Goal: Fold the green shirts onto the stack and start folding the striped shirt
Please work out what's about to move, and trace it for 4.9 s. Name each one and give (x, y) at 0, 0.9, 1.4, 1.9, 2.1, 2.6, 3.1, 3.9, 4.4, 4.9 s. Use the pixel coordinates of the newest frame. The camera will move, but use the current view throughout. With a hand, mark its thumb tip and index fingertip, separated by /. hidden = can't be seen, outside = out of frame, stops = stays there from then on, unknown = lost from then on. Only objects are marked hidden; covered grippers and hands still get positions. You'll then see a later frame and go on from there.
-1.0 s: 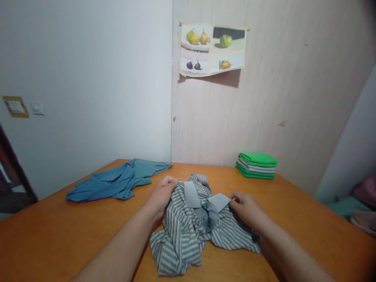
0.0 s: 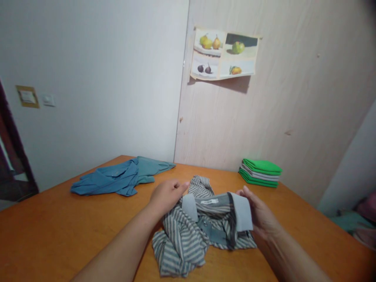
left hand: (189, 184)/(180, 195) (189, 205)/(189, 203) (193, 184)/(191, 190) (191, 181)/(191, 189) (191, 181)/(191, 188) (191, 180)/(191, 190) (191, 180)/(192, 189) (192, 181)/(191, 190) (187, 194)/(185, 192) (184, 186)/(185, 188)
right hand: (242, 188)/(239, 201) (229, 205)/(233, 211) (237, 194)/(237, 201) (239, 194)/(237, 200) (238, 194)/(237, 200) (239, 194)/(237, 200) (239, 194)/(238, 200) (238, 194)/(238, 199) (236, 197)/(231, 204) (224, 252)/(208, 249)

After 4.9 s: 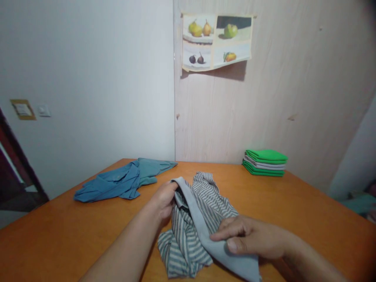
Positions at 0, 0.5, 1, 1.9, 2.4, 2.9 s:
grey and white striped polo shirt: (201, 225) (206, 227) (207, 226) (209, 227) (213, 236) (211, 236)
left hand: (186, 184)/(187, 186) (182, 176)/(187, 178) (181, 176)/(185, 176) (183, 179)/(186, 180) (181, 202)/(195, 194) (184, 181)/(188, 177)
right hand: (231, 250)/(214, 248) (231, 197)/(227, 208) (225, 205)/(226, 212) (234, 198)/(237, 210) (231, 197)/(229, 209) (234, 210)/(237, 212)

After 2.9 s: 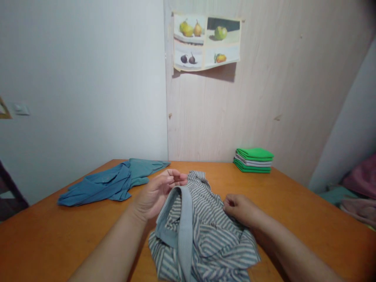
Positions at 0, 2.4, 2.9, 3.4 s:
grey and white striped polo shirt: (203, 233) (194, 196) (194, 197) (196, 200)
left hand: (175, 180)/(179, 176) (145, 178)/(145, 177) (169, 184)/(167, 182) (166, 198)/(163, 201)

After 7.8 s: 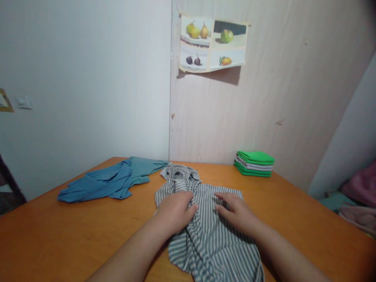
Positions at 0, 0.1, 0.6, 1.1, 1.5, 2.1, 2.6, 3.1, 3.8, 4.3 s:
grey and white striped polo shirt: (206, 223) (206, 223) (187, 224) (185, 234) (195, 247) (203, 232) (203, 229) (203, 233) (202, 228) (203, 229)
left hand: (196, 207)/(192, 201) (200, 217)/(195, 206) (172, 201)/(175, 197) (193, 215)/(195, 216) (213, 235)/(214, 235) (172, 186)/(170, 189) (170, 170)/(168, 172) (175, 186)/(171, 184) (172, 175)/(172, 176) (165, 184)/(158, 182)
right hand: (216, 207)/(214, 198) (219, 208)/(217, 200) (226, 280)/(227, 278) (214, 208)/(216, 216) (218, 202)/(219, 200) (247, 184)/(247, 184) (239, 179)/(241, 179) (237, 187)/(240, 191) (231, 181)/(229, 181) (236, 191)/(238, 194)

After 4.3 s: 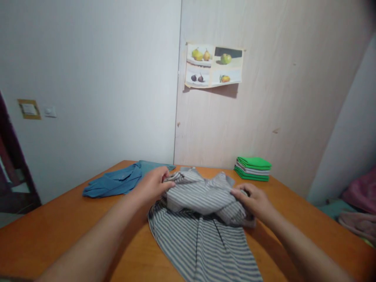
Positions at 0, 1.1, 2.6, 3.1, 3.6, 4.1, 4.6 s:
grey and white striped polo shirt: (206, 220) (206, 238) (198, 238) (197, 239) (198, 240) (198, 239) (197, 236)
left hand: (174, 183)/(168, 181) (196, 237)/(193, 231) (191, 201)/(194, 198) (199, 211)/(196, 204) (205, 227)/(199, 205) (203, 227)/(200, 205) (199, 213)/(197, 204)
right hand: (234, 190)/(236, 193) (236, 206)/(241, 208) (219, 193)/(217, 190) (215, 204)/(210, 195) (216, 192)/(217, 193) (211, 196)/(211, 189) (209, 202)/(211, 206)

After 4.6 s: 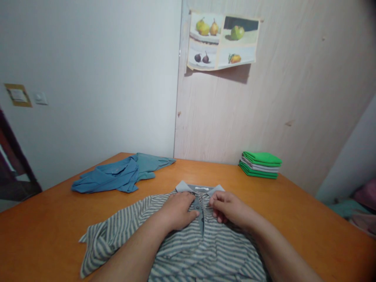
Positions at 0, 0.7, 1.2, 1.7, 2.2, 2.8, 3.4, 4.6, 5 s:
grey and white striped polo shirt: (195, 240) (195, 244) (194, 247) (195, 249) (196, 250) (196, 252) (196, 247) (195, 242) (195, 243)
left hand: (199, 214)/(197, 204) (189, 203)/(191, 203) (201, 216)/(202, 210) (198, 219)/(200, 221) (198, 225)/(201, 226) (200, 221)/(201, 224) (201, 215)/(205, 212) (196, 211)/(198, 201) (198, 211)/(198, 200)
right hand: (210, 203)/(212, 207) (215, 213)/(213, 215) (216, 215)/(212, 215) (218, 217)/(216, 217) (217, 230)/(214, 228) (214, 225)/(211, 220) (211, 216)/(212, 215) (208, 217)/(206, 216) (206, 216)/(205, 214)

